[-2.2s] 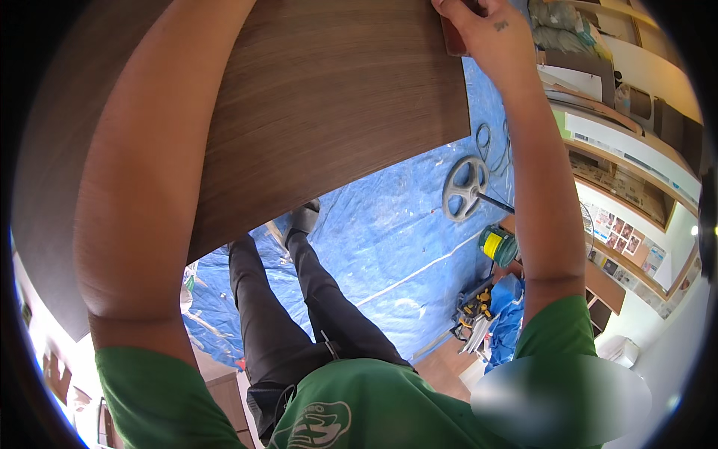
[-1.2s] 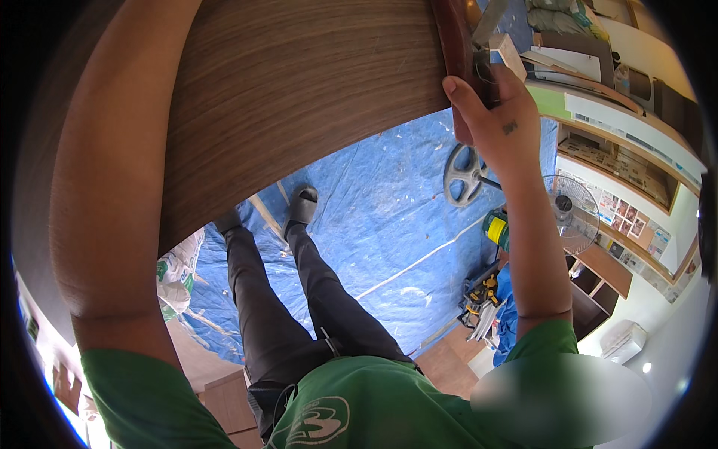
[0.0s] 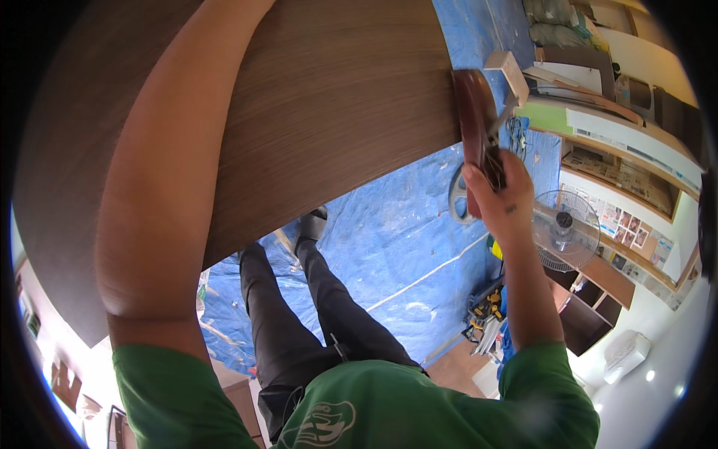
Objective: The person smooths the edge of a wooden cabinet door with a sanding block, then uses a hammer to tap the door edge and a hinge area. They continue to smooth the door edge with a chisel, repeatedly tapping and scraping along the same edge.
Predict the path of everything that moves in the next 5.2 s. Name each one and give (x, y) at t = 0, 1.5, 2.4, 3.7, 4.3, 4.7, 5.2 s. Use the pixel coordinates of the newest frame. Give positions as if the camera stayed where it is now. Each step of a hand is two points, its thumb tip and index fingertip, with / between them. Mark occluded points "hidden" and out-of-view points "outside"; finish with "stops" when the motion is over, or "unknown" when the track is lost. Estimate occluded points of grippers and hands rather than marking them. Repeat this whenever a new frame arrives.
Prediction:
reddish-brown wooden hand plane: (477, 132) (425, 233) (414, 248) (336, 215) (335, 230) (318, 235) (325, 238)
left hand: outside (429, 151)/(454, 114) (436, 14)/outside (345, 227)/(337, 198) (351, 246)/(333, 212) (333, 252)/(315, 220) (342, 253)/(325, 222)
right hand: (467, 163)/(485, 157) (442, 248)/(409, 242) (428, 268)/(400, 262) (404, 221)/(400, 221) (467, 125)/(431, 101) (461, 124)/(427, 97) (460, 114)/(434, 98)

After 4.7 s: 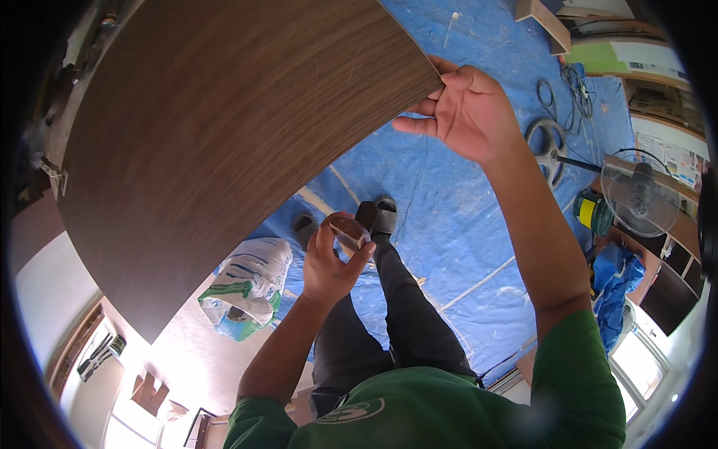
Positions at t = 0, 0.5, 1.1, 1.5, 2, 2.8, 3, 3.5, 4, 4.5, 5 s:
reddish-brown wooden hand plane: (350, 231) (357, 232) (364, 225) (392, 221) (381, 233) (145, 91) (149, 80) (138, 98) (141, 77) (143, 62) (119, 68)
left hand: (370, 246)/(345, 216) (378, 247)/(354, 216) (388, 240)/(363, 216) (415, 237)/(384, 213) (369, 188)/(338, 140) (104, 49)/(118, 69) (108, 38)/(124, 52) (113, 46)/(131, 54) (115, 54)/(140, 56) (115, 60)/(136, 57) (96, 72)/(106, 58)
right hand: (451, 72)/(402, 57) (449, 62)/(420, 56) outside (682, 312)/(649, 317) (470, 253)/(467, 243) (424, 186)/(421, 164) (257, 28)/(278, 24) unknown

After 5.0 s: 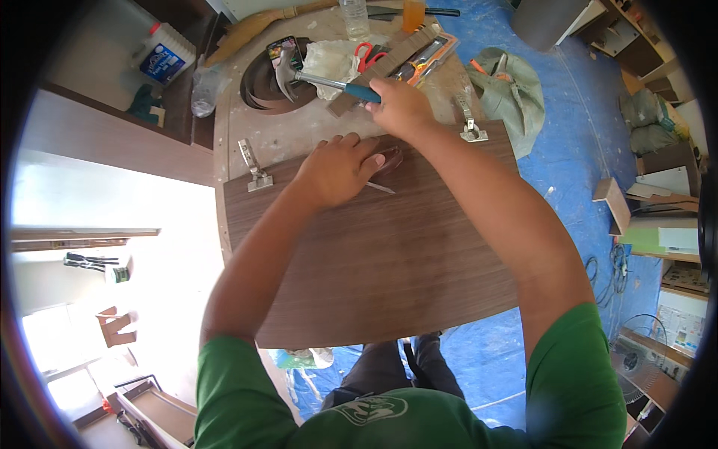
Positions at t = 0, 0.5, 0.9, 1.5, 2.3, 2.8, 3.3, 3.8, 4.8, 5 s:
reddish-brown wooden hand plane: (376, 161) (363, 179) stops
claw hammer with teal grip: (342, 86) (591, 246) (555, 343) (551, 332) (545, 328) (561, 321) (549, 331) (548, 333) (552, 330) (553, 328)
left hand: (375, 161)/(372, 144) (464, 260)/(457, 241) (515, 239)/(512, 192) (506, 255)/(518, 203) unknown
right hand: (370, 104)/(378, 94) (591, 203)/(583, 207) (561, 316)/(553, 323) (551, 313)/(548, 316) (544, 313)/(543, 314) (557, 301)/(554, 304) (549, 314)/(546, 313) (546, 315)/(542, 314) (556, 299)/(547, 302) (558, 298)/(548, 299)

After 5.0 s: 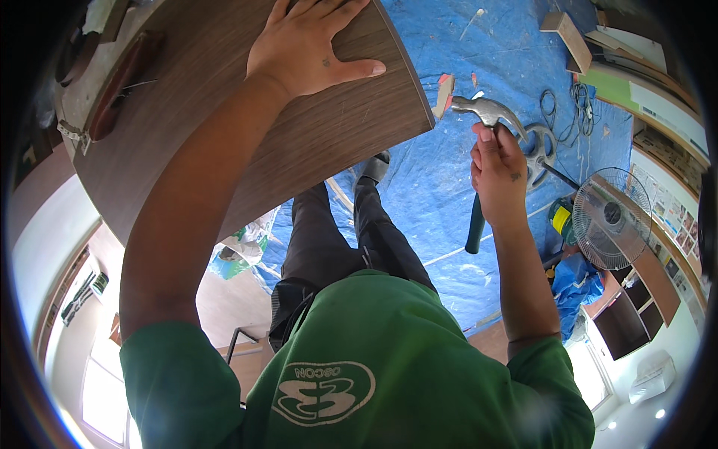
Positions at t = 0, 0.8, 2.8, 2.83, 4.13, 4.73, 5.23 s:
claw hammer with teal grip: (484, 174) (480, 175) (488, 193) (489, 189) (487, 174) (474, 167) (489, 157)
right hand: (482, 127)/(469, 129) (475, 126)/(459, 129) (476, 171)/(465, 160) (480, 168)/(468, 158) (477, 153)/(469, 158) (469, 137)/(458, 129) (481, 127)/(467, 123)

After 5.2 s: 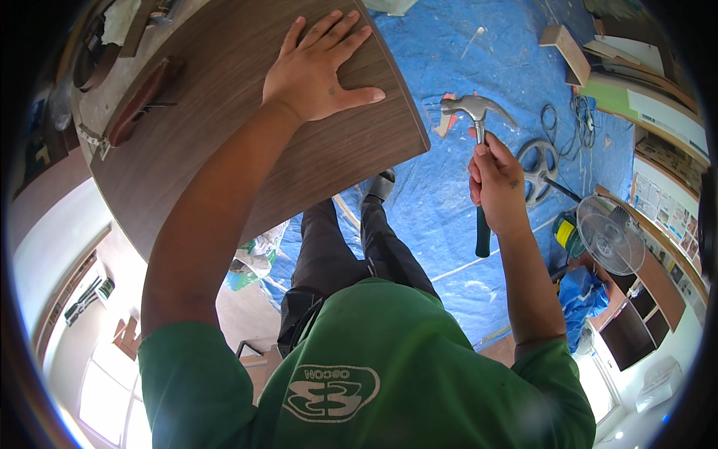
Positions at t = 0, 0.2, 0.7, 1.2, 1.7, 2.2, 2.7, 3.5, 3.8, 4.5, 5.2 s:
claw hammer with teal grip: (482, 174) (471, 177) (466, 167) (471, 141) (456, 129) (457, 145) (461, 146) (475, 190) (474, 205) (482, 201) (476, 206)
right hand: (474, 147)/(463, 143) (461, 151)/(450, 141) (459, 134)/(448, 132) (459, 107)/(445, 106) (448, 93)/(434, 89) (450, 110)/(435, 106) (453, 110)/(438, 108) (466, 164)/(456, 154) (476, 174)/(462, 167) (476, 163)/(463, 164) (471, 168)/(462, 176)

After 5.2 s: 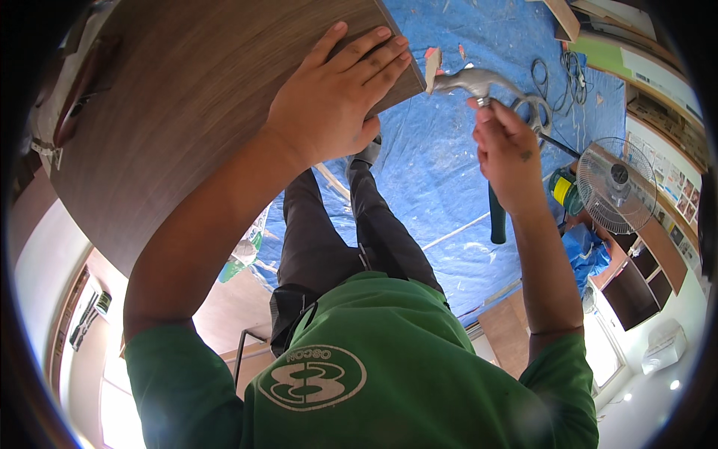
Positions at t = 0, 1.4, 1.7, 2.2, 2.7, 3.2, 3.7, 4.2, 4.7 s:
claw hammer with teal grip: (490, 154) (479, 64) (451, 30) outside outside outside outside outside hidden
right hand: (480, 107)/(468, 118) (467, 16)/(449, 10) outside outside outside unknown

